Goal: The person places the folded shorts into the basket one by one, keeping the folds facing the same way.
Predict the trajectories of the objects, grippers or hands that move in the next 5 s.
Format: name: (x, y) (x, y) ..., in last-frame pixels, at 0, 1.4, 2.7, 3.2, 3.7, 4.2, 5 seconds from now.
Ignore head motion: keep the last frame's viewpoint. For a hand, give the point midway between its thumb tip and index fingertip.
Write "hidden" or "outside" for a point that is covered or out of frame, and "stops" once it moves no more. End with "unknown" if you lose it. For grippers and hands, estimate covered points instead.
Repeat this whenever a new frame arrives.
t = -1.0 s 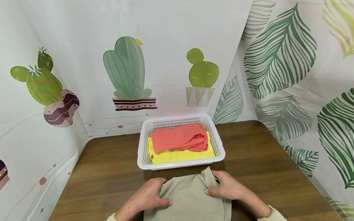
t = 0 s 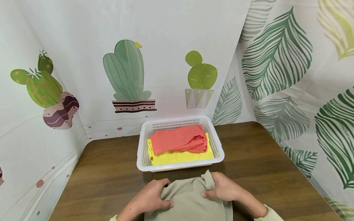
folded khaki shorts: (189, 201) (189, 200) (190, 198) (190, 196) (190, 194) (189, 192) (188, 187)
left hand: (174, 198) (176, 198) (177, 191) (176, 189) (175, 186) (174, 185) (173, 178)
right hand: (206, 193) (205, 189) (207, 182) (206, 179) (206, 176) (206, 174) (205, 168)

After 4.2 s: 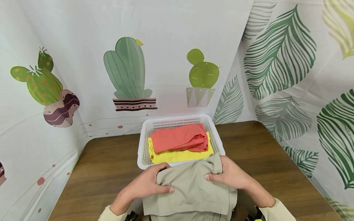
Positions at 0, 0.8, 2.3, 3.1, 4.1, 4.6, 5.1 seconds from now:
folded khaki shorts: (190, 192) (189, 186) (186, 178) (188, 173) (187, 165) (187, 160) (185, 156)
left hand: (175, 184) (174, 177) (170, 167) (171, 161) (170, 154) (170, 150) (172, 144)
right hand: (207, 174) (206, 168) (204, 158) (205, 154) (204, 145) (203, 139) (203, 136)

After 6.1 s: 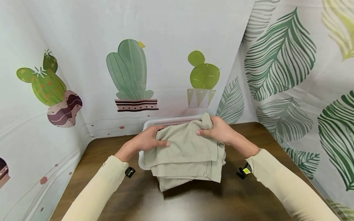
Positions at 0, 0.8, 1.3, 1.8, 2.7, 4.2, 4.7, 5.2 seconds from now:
folded khaki shorts: (185, 152) (185, 147) (185, 145) (184, 141) stops
left hand: (172, 138) (172, 132) (171, 130) (171, 128) (170, 125) (165, 129) (159, 131) (152, 130)
right hand: (200, 129) (200, 126) (200, 124) (200, 121) (198, 120) (201, 119) (204, 122) (209, 122)

